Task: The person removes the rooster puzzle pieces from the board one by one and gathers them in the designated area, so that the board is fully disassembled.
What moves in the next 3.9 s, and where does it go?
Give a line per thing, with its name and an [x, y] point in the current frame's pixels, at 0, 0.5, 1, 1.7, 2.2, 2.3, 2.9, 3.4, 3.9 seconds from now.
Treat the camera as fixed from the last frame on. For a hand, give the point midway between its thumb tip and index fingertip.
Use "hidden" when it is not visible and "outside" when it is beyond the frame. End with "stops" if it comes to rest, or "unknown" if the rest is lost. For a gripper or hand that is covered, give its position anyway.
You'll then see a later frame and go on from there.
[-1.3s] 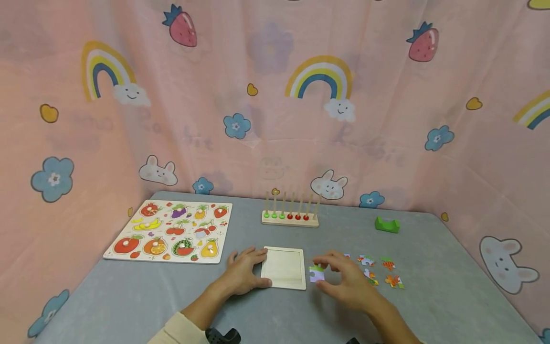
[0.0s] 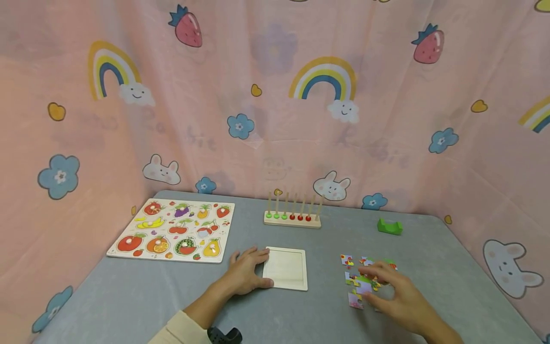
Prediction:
purple and green jigsaw piece: [363, 285] [377, 293] [387, 293] [401, 296] [408, 300] [408, 301] [405, 304] stops
right hand: [364, 280] [377, 284] [388, 289] [401, 289] [407, 294] [408, 295] stops

